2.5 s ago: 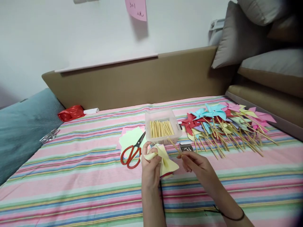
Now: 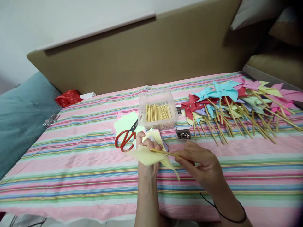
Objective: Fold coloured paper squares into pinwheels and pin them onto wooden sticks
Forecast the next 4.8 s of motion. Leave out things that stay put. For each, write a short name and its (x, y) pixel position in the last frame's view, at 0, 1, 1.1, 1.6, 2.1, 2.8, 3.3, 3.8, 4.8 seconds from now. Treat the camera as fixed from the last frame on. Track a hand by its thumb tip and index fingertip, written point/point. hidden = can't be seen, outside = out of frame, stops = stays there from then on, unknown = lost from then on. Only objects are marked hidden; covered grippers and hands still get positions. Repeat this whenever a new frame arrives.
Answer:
pale yellow paper pinwheel: (152, 157) (160, 135) (164, 130) (163, 132) (162, 132) (163, 133) (164, 129) (160, 132) (160, 134)
wooden stick: (168, 154) (174, 142) (178, 140) (175, 141) (175, 142) (175, 144) (178, 142) (175, 144) (174, 144)
left hand: (147, 143)/(143, 136) (151, 134)/(145, 128) (146, 133)/(145, 129) (157, 136)/(158, 132) (157, 137)/(158, 133) (156, 136)/(158, 134) (150, 134)/(140, 128) (159, 134)/(145, 129) (157, 133)/(143, 128)
right hand: (176, 157)/(168, 153) (182, 150)/(180, 142) (185, 148)/(182, 139) (183, 147)/(179, 139) (181, 147)/(176, 140) (177, 148)/(171, 142) (179, 147)/(173, 139) (175, 147)/(169, 141) (177, 147)/(171, 145)

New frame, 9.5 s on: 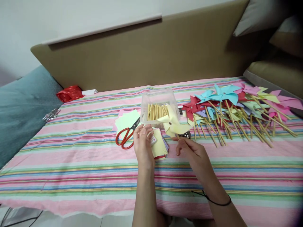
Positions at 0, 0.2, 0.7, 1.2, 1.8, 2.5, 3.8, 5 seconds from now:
pale yellow paper pinwheel: (171, 124) (169, 124) (156, 128) (159, 127) (162, 127) (159, 124) (160, 129) (160, 129)
wooden stick: (178, 138) (176, 140) (167, 143) (167, 148) (169, 146) (171, 137) (171, 142) (171, 142)
left hand: (145, 129)/(143, 126) (154, 129)/(147, 125) (154, 130)/(142, 128) (160, 130)/(147, 128) (152, 130)/(143, 128) (147, 129)/(147, 125) (155, 132)/(154, 130) (155, 132)/(153, 134)
right hand: (179, 139)/(172, 143) (177, 140)/(172, 148) (171, 147)/(170, 153) (167, 152)/(165, 154) (169, 151)/(167, 154) (176, 146)/(176, 142) stops

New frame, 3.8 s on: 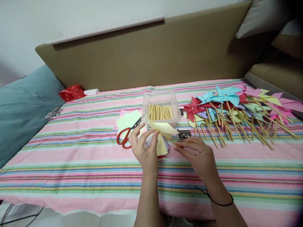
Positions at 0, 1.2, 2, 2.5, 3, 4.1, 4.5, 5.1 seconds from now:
pale yellow paper pinwheel: (161, 129) (161, 129) (163, 127) (162, 128) (163, 127) (163, 119) (171, 121) (210, 164)
wooden stick: (172, 143) (172, 142) (173, 141) (172, 141) (173, 141) (174, 136) (180, 141) (216, 208)
left hand: (156, 132)/(155, 129) (156, 132)/(155, 133) (159, 132)/(155, 129) (157, 132)/(155, 132) (160, 133)/(159, 134) (127, 136)/(127, 137) (110, 147)/(113, 153) outside
right hand: (175, 147)/(175, 144) (176, 147)/(175, 144) (177, 147)/(176, 143) (177, 147)/(176, 143) (177, 146)/(176, 143) (180, 144)/(178, 140) (181, 147)/(179, 143) (225, 224)/(209, 201)

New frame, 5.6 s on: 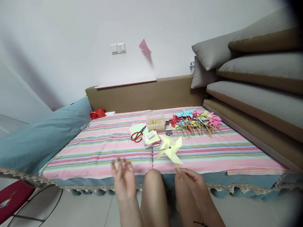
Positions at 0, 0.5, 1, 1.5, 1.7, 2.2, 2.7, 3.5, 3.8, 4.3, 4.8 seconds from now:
pale yellow paper pinwheel: (170, 148) (167, 162) (172, 165) (169, 153) (171, 148) (190, 121) (197, 112) (195, 111) stops
wooden stick: (178, 169) (180, 184) (185, 185) (184, 168) (183, 162) (197, 133) (204, 117) hidden hidden hidden hidden
small white eraser: (151, 135) (151, 135) (151, 135) (151, 135) (151, 135) (151, 135) (151, 135) (152, 135) (152, 135) (152, 135) (144, 135)
left hand: (120, 164)/(115, 162) (166, 163)/(162, 158) (172, 165)/(172, 163) (169, 151)/(170, 151) (170, 146)/(171, 147) (175, 128)/(171, 125) (165, 133)/(164, 135) (152, 132)/(148, 130) (154, 137)/(151, 133) (155, 136)/(153, 135) (146, 132)/(144, 134)
right hand: (178, 171)/(175, 172) (182, 187)/(178, 191) (187, 185)/(184, 193) (185, 170)/(182, 168) (185, 165)/(181, 163) (198, 135)/(197, 134) (202, 116)/(203, 118) (168, 136)/(166, 138) (160, 135)/(159, 135) (158, 136)/(158, 135) (158, 137)/(158, 134)

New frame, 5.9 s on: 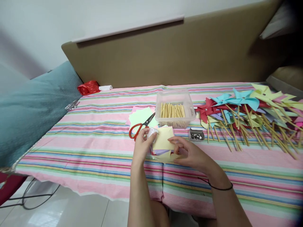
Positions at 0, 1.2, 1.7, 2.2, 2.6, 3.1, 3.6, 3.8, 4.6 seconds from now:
yellow paper square with slits: (167, 155) (199, 138) (190, 132) (191, 133) (192, 134) (190, 135) (189, 133) (189, 134) (192, 152)
left hand: (157, 132)/(154, 131) (189, 133)/(188, 128) (183, 131)/(179, 126) (188, 134)/(183, 128) (189, 135)/(183, 127) (187, 135)/(179, 126) (186, 135)/(178, 126) (187, 134)/(178, 126) (184, 131)/(178, 128)
right hand: (174, 160)/(169, 142) (201, 136)/(199, 135) (201, 139)/(195, 135) (194, 135)/(194, 136) (191, 134)/(193, 136) (190, 134)/(194, 132) (189, 132)/(199, 120) (190, 133)/(200, 120) (189, 148)/(192, 130)

